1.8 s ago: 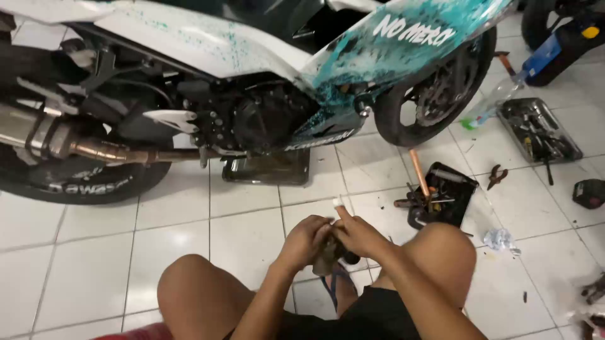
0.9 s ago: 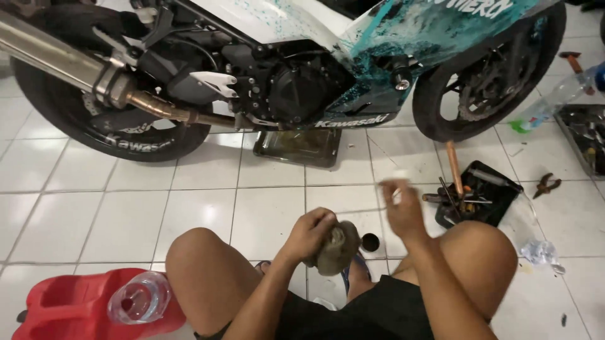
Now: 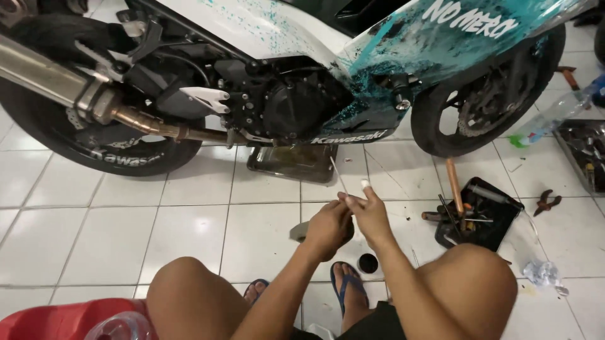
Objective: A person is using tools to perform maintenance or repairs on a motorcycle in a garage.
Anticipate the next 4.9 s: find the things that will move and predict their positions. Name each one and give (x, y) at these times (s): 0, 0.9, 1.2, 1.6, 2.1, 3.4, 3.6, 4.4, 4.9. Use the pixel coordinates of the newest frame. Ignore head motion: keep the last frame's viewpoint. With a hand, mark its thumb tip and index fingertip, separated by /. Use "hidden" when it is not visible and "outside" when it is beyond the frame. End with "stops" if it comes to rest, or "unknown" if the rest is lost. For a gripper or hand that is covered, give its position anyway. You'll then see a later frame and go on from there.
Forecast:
dirty olive-grey rag: (302, 231) (327, 176) (325, 177) (323, 174) (324, 174) (413, 180) (410, 177) (405, 173) (405, 174)
silver Allen key: (338, 177) (335, 155) (333, 154) (330, 158) (331, 160) (425, 157) (422, 156) (419, 153) (418, 154)
left hand: (349, 213)/(349, 214) (331, 147)/(336, 149) (330, 147)/(334, 150) (329, 146)/(333, 149) (329, 148)/(333, 151) (420, 145)/(419, 146) (415, 143)/(413, 144) (411, 141)/(413, 142) (409, 141)/(410, 144)
right hand: (348, 198)/(368, 188) (337, 167)/(347, 165) (336, 168)/(343, 169) (332, 176)/(338, 179) (334, 177)/(345, 175) (433, 168)/(439, 170) (432, 164)/(437, 166) stops

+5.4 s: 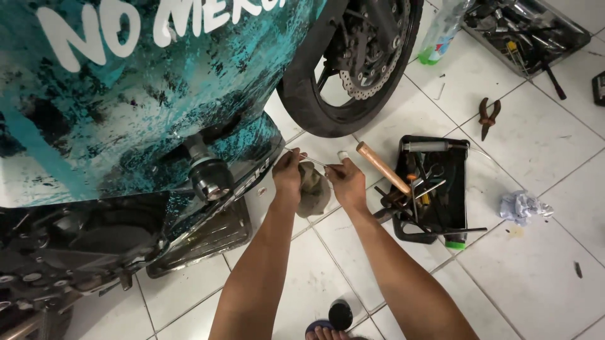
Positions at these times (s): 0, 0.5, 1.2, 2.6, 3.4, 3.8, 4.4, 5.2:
dirty olive-grey rag: (313, 191) (312, 192) (312, 189) (313, 191) (312, 190) (313, 190) (325, 209) (293, 278)
silver Allen key: (313, 161) (312, 161) (312, 162) (312, 161) (312, 161) (313, 163) (326, 183) (311, 241)
left hand: (296, 151)/(302, 152) (295, 151)/(300, 151) (294, 150)/(300, 152) (300, 144)/(293, 151) (299, 147)/(296, 153) (297, 147)/(300, 155) (312, 171)/(314, 173) (240, 257)/(248, 246)
right hand: (328, 170)/(335, 167) (327, 171)/(333, 167) (322, 167)/(343, 164) (325, 166)/(328, 171) (325, 163)/(332, 167) (330, 157)/(336, 154) (339, 169)/(347, 165) (310, 222)/(311, 222)

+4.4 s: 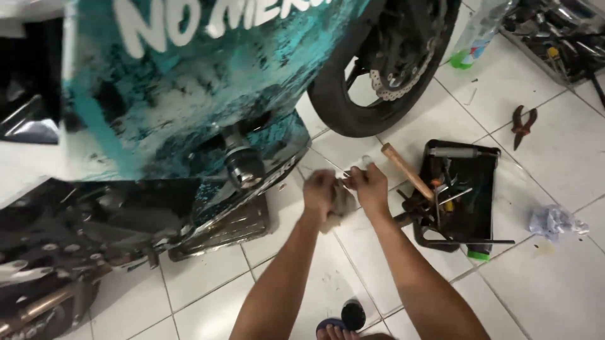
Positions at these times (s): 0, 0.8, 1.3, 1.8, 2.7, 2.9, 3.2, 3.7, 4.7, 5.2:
dirty olive-grey rag: (338, 205) (273, 276) stops
silver Allen key: (341, 179) (323, 234) (272, 236) (258, 216) (254, 226) (255, 225) (252, 225) (257, 221) stops
left hand: (327, 167)/(330, 170) (254, 244)/(261, 235) (254, 213)/(256, 209) (252, 217)/(251, 210) (182, 229)/(202, 204) (178, 219)/(196, 195) (176, 224)/(190, 209) (179, 226)/(201, 204) (189, 211)/(205, 211) (188, 216)/(218, 195)
right hand: (355, 167)/(362, 163) (323, 216)/(324, 216) (264, 200)/(279, 190) (256, 194)/(256, 187) (251, 202)/(252, 195) (248, 203)/(252, 195) (248, 204)/(251, 193) (256, 200)/(256, 191) (249, 204)/(261, 182) (256, 205)/(259, 184)

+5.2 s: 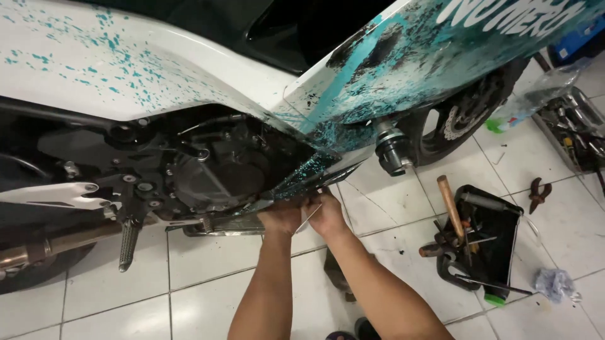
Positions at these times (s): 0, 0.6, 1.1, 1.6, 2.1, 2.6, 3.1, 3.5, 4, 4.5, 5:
silver Allen key: (308, 218) (310, 221) (309, 221) (309, 225) (312, 225) (310, 228) (312, 228) (316, 230) (335, 227) (339, 228) (319, 226)
left hand: (251, 189)/(279, 178) (241, 201)/(255, 190) (240, 200)/(249, 189) (244, 194)/(255, 184) (249, 194)/(259, 187) (252, 189)/(265, 175) (257, 182)/(270, 171) (259, 188)/(270, 175) (253, 186)/(265, 186) (279, 228)/(279, 216) (265, 253)/(264, 229)
right hand: (310, 199)/(317, 179) (313, 201)/(321, 181) (314, 199)/(321, 181) (313, 200)/(322, 184) (317, 199)/(326, 184) (314, 204)/(329, 190) (316, 206)/(331, 195) (319, 208)/(335, 197) (339, 201)/(347, 189) (347, 201)/(339, 188) (316, 215)/(300, 200)

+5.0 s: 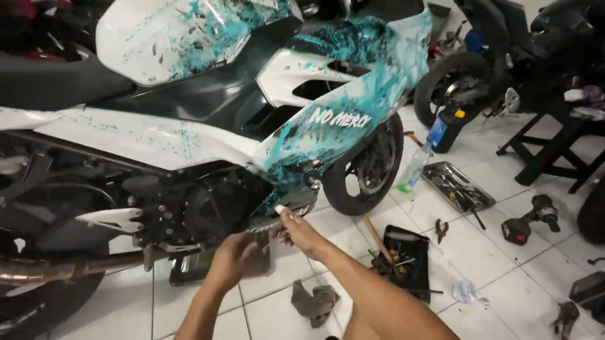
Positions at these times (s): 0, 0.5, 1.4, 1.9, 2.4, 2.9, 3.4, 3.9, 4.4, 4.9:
silver Allen key: (285, 222) (271, 216) (274, 209) (274, 210) (276, 211) (270, 207) (269, 204) (302, 183) (307, 187) (290, 194)
left hand: (254, 246)/(253, 236) (264, 240)/(271, 243) (272, 237)/(280, 242) (271, 237)/(280, 241) (275, 239)/(283, 246) (275, 238)/(280, 251) (271, 235)/(277, 246) (277, 237)/(284, 241) (280, 237)/(285, 237) (285, 237)/(285, 228)
right hand: (282, 212)/(273, 212) (273, 226)/(276, 215) (274, 222)/(279, 203) (276, 220)/(282, 201) (270, 226)/(283, 220) (273, 225)/(283, 218) (274, 223)/(281, 218) (299, 202)/(305, 201) (301, 206)/(315, 198) (289, 217)/(299, 207)

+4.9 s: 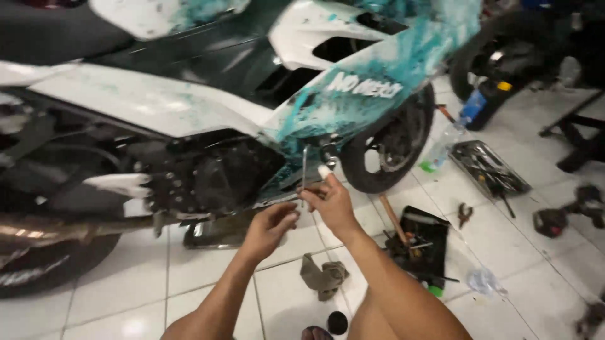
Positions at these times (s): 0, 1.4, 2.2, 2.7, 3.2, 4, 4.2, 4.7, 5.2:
silver Allen key: (304, 170) (295, 188) (301, 185) (304, 185) (300, 202) (301, 191) (304, 193) (304, 189) (299, 188)
left hand: (296, 216)/(297, 205) (294, 217)/(302, 219) (300, 219)/(305, 225) (299, 220)/(303, 211) (294, 220)/(302, 214) (301, 215)/(302, 210) (302, 220)/(299, 212) (304, 221)/(305, 212) (302, 216)/(304, 210)
right hand: (301, 194)/(313, 184) (294, 207)/(306, 196) (294, 207)/(307, 199) (298, 197)/(309, 183) (303, 191)/(313, 176) (298, 201)/(306, 182) (300, 201)/(311, 182) (297, 204)/(308, 190) (299, 203)/(308, 187)

